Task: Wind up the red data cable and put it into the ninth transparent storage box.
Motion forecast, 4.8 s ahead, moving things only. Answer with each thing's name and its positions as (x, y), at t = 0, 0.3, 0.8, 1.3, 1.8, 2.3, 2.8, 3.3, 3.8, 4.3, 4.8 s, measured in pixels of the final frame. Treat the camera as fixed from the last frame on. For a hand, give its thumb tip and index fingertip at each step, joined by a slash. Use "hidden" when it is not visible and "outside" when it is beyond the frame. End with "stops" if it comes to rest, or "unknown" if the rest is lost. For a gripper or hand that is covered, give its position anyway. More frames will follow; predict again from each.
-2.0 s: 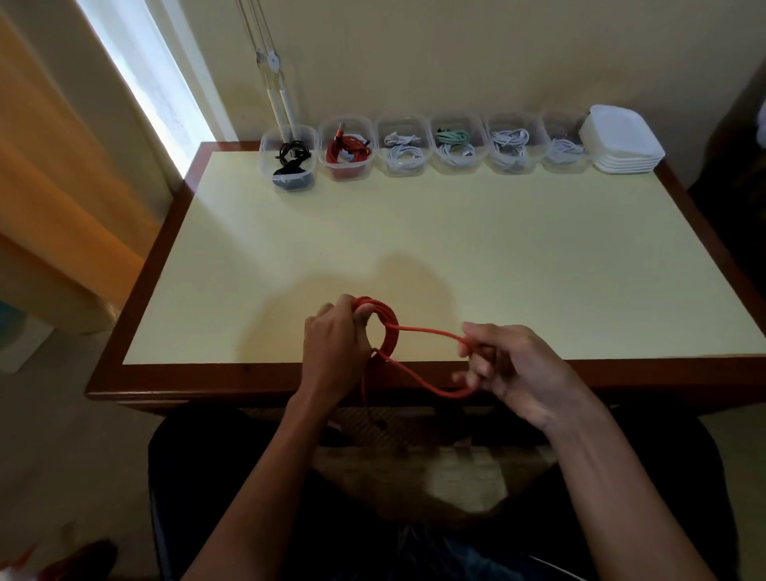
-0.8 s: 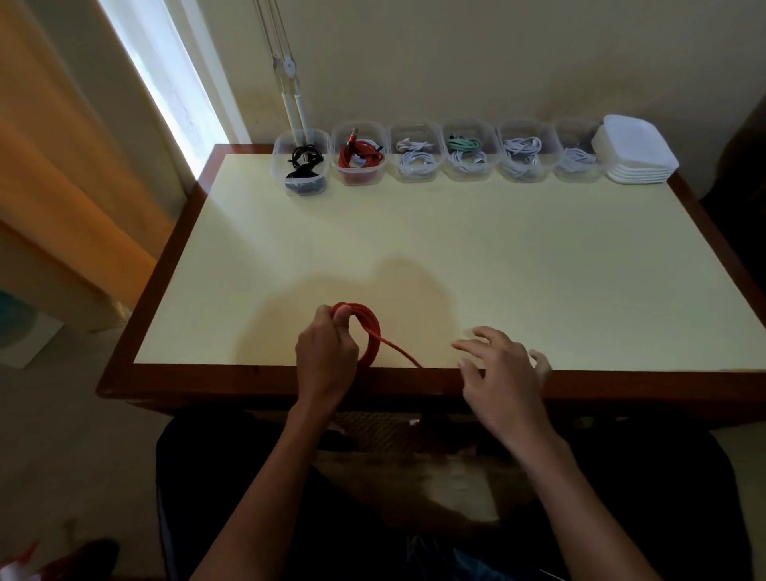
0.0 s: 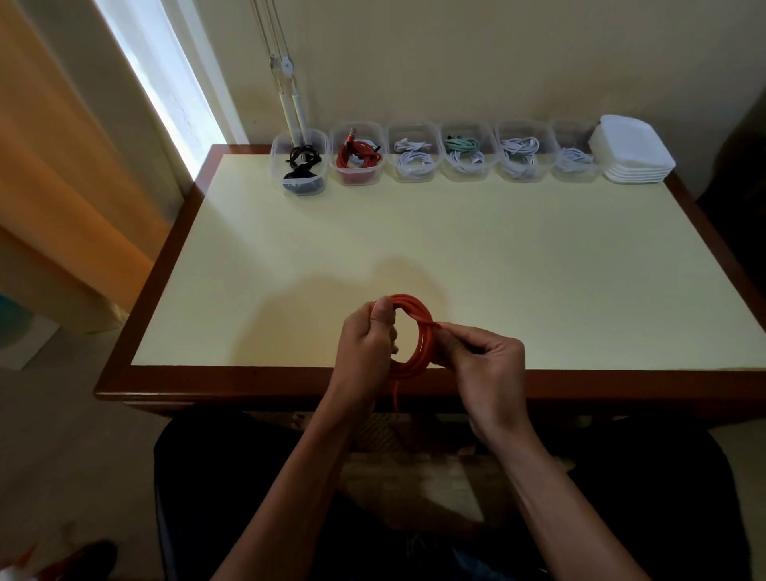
red data cable: (407, 335) (412, 340) (413, 343) (410, 335) (354, 303) (364, 301) (402, 311) (466, 294) (463, 312) (432, 328) (414, 343)
left hand: (383, 293)/(398, 325) (391, 306)/(407, 334) (392, 312)/(406, 333) (393, 309)/(404, 329) (328, 270)/(344, 296) (339, 268)/(353, 287) (383, 274)/(396, 296) (437, 317)/(452, 340) (420, 318)/(417, 319) (425, 318)/(429, 314) (399, 322)/(394, 311)
right hand: (437, 331)/(430, 321) (433, 328)/(422, 335) (434, 331)/(445, 318) (397, 370)/(429, 385) (442, 361)/(445, 410) (417, 352)/(409, 361) (409, 289)/(400, 307) (479, 274)/(478, 306) (490, 299)/(466, 332) (448, 313)/(425, 354) (416, 348)/(407, 354)

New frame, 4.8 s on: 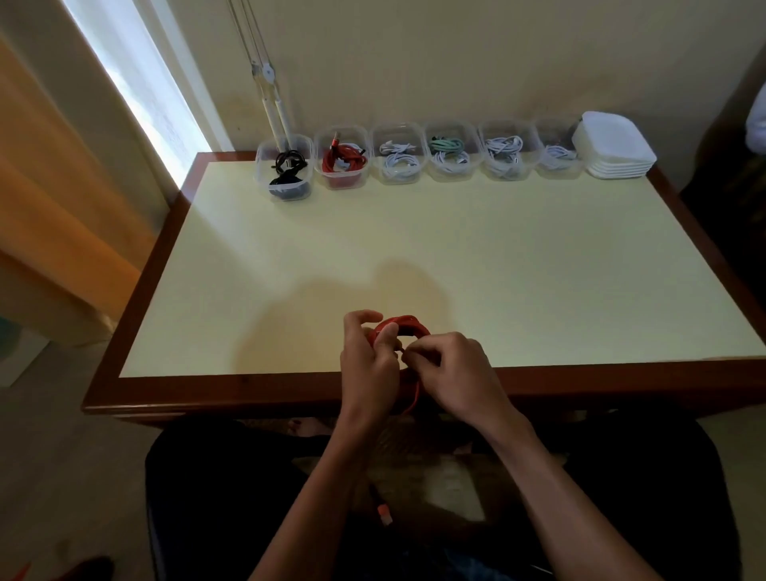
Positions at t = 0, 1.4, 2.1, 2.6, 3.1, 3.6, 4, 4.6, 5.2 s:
red data cable: (402, 345) (386, 367) (403, 343) (417, 353) (432, 343) (455, 323) (426, 311) (397, 340) (397, 357)
left hand: (387, 324)/(381, 314) (371, 337)/(381, 338) (382, 306)/(405, 315) (407, 315)/(389, 322) (398, 328)/(409, 336) (368, 337)/(378, 333) (385, 358)/(402, 350) (382, 341)/(399, 322) (364, 338)/(387, 344)
right hand: (404, 350)/(395, 356) (444, 330)/(432, 348) (406, 352)/(388, 346) (415, 345)/(406, 321) (431, 337)/(443, 317) (468, 332)/(465, 321) (449, 324)/(436, 315) (411, 345)/(402, 350) (419, 298)/(426, 312)

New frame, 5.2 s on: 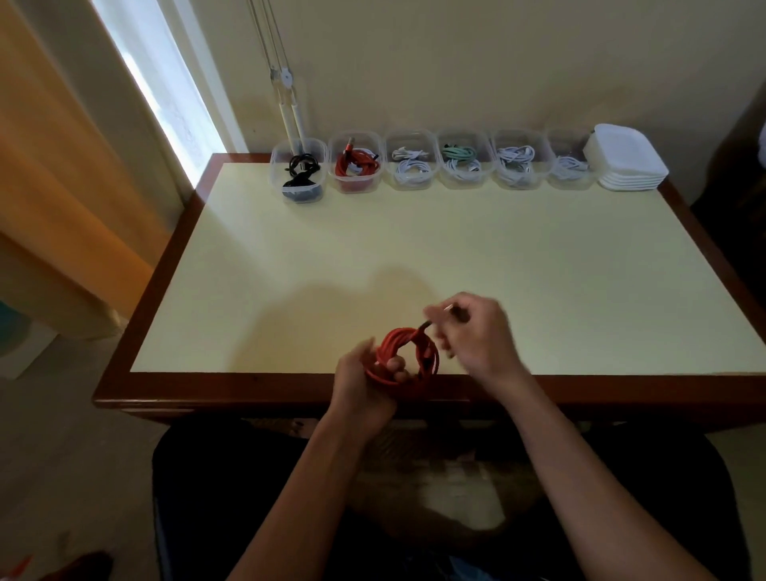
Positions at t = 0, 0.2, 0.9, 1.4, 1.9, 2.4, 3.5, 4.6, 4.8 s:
red data cable: (407, 361) (411, 368) (402, 349) (413, 351) (425, 349) (430, 337) (479, 301) (483, 305) (483, 311)
left hand: (375, 340)/(397, 347) (384, 339)/(397, 352) (380, 329)/(383, 335) (385, 318)/(407, 327) (401, 323)/(426, 336) (406, 308)/(429, 327) (460, 279)/(478, 290) (457, 277)/(480, 302) (461, 283)/(480, 306)
right hand: (431, 302)/(437, 317) (472, 274)/(480, 296) (453, 351)/(445, 344) (435, 348)/(420, 343) (410, 352)/(422, 340) (428, 324)/(432, 322) (512, 283)/(507, 289) (501, 290)/(490, 295) (497, 299)/(494, 300)

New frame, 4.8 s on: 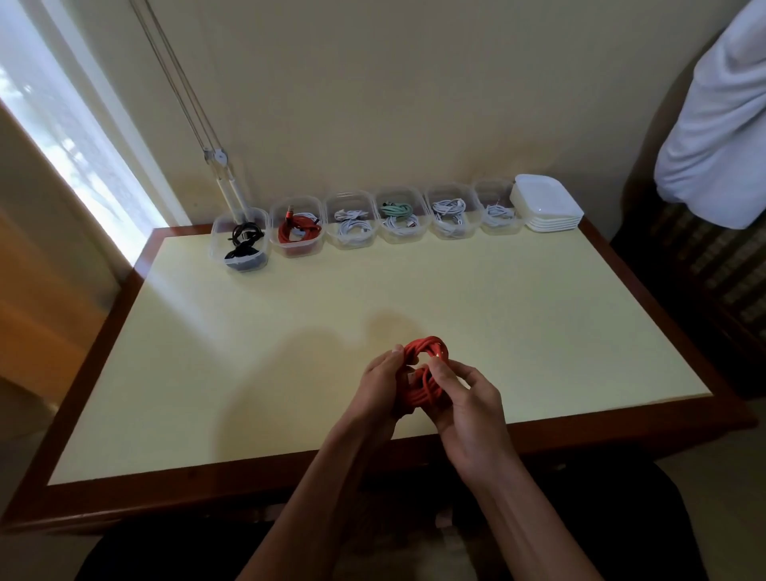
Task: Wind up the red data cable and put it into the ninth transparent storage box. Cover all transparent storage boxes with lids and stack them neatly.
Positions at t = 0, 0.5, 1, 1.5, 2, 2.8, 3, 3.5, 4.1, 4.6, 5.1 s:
red data cable: (423, 371) (422, 375) (419, 354) (473, 279) (507, 187) (496, 202) (496, 202) (496, 202) (496, 202) (496, 202) hidden
white plastic lid: (548, 196) (548, 196) (548, 196) (548, 196) (548, 196) (542, 187) (543, 194) (583, 174) (583, 161) (515, 173) (502, 196)
white plastic lid: hidden hidden hidden hidden hidden hidden hidden (551, 189) (574, 189) (473, 175) (457, 199)
left hand: (399, 345)/(422, 365) (399, 339)/(420, 358) (397, 325)/(419, 335) (456, 252)/(479, 262) (465, 201)/(473, 209) (479, 213)/(480, 217) (506, 217)/(510, 215) (553, 221)/(552, 222) (561, 221)/(561, 219) (459, 216)/(466, 205) (453, 249)/(451, 235)
right hand: (430, 360)/(431, 360) (409, 374)/(436, 365) (429, 340)/(435, 344) (483, 272)/(484, 269) (520, 179)/(525, 183) (552, 192)/(545, 188) (557, 224)/(552, 218) (604, 190)/(606, 190) (605, 181)/(605, 183) (532, 189)/(530, 192) (514, 227)/(512, 227)

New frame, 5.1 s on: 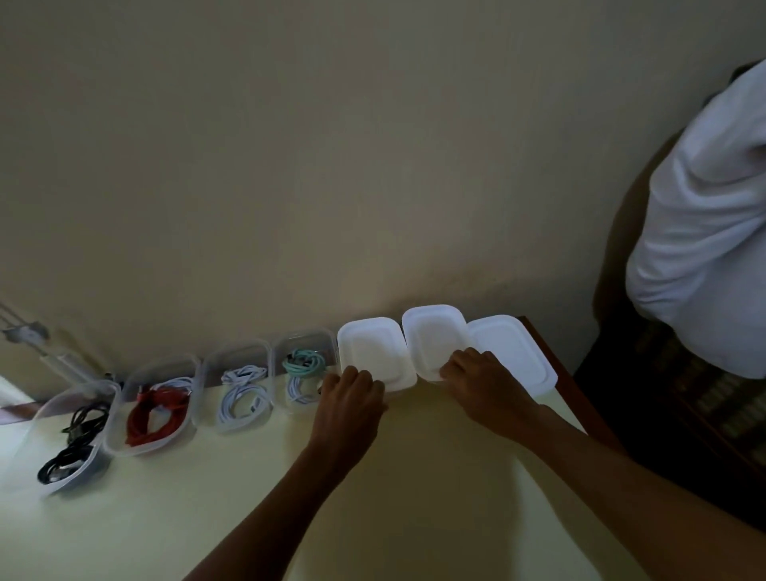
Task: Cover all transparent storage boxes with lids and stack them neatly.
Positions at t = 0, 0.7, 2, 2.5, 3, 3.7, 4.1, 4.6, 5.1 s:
transparent storage box: (438, 357) (474, 565) outside stops
transparent storage box: (377, 365) (365, 572) outside stops
white plastic lid: (437, 341) (472, 566) outside outside outside stops
white plastic lid: (376, 353) (363, 566) (355, 580) outside outside outside stops
white plastic lid: (512, 355) (512, 355) (512, 355) (512, 355) (512, 355) (512, 355) (506, 355) (511, 355) (517, 383)
white plastic lid: hidden hidden hidden hidden hidden hidden hidden (490, 366) (485, 397)
left hand: (375, 424)/(369, 408) outside (396, 568)/(363, 494) outside/(336, 538) outside/(325, 550) (412, 519)/(387, 467) (454, 420)/(459, 408) (496, 397)/(491, 380) (470, 429)/(465, 426)
right hand: (457, 385)/(454, 384) outside (445, 574)/(433, 512) outside/(438, 538) outside/(446, 535) (539, 481)/(530, 448) (554, 393)/(536, 380) (540, 396)/(547, 397) (554, 432)/(562, 430)

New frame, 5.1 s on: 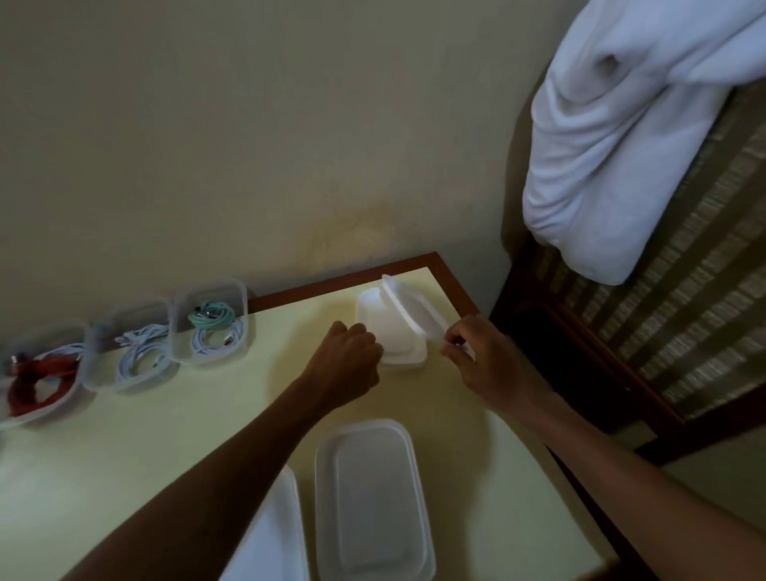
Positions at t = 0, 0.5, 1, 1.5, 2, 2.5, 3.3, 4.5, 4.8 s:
transparent box with green cable: (212, 323) (212, 323) (212, 323) (228, 340) (242, 388) stops
transparent box with white cables: (134, 346) (134, 346) (134, 346) (132, 367) (74, 478) (114, 443) stops
white plastic lid: (415, 309) (321, 316) (194, 310) (206, 331) (210, 390) (221, 388) (208, 396) (233, 392) (233, 392)
white plastic lid: (388, 326) (269, 328) (143, 334) (150, 350) (112, 450) (139, 440) (153, 416) (126, 419) (126, 419)
white plastic lid: hidden (349, 337) (349, 337) (349, 337) (349, 337) (349, 337) (349, 337) (348, 318) (250, 309)
white plastic lid: hidden hidden hidden hidden hidden hidden hidden (338, 316) (187, 323)
left hand: (374, 356)/(372, 355) (237, 389)/(236, 396) (102, 386)/(90, 387) (134, 412)/(126, 402) (87, 505)/(76, 440) (155, 429)/(130, 383) (165, 399)/(151, 361) (351, 343)/(358, 336) (171, 356)/(197, 345)
right hand: (445, 347)/(451, 345) (348, 359)/(360, 358) (245, 345)/(237, 348) (254, 371)/(245, 371) (227, 395)/(257, 378) (191, 395)/(207, 345) (185, 386)/(205, 330) (350, 353)/(348, 351) (283, 342)/(277, 342)

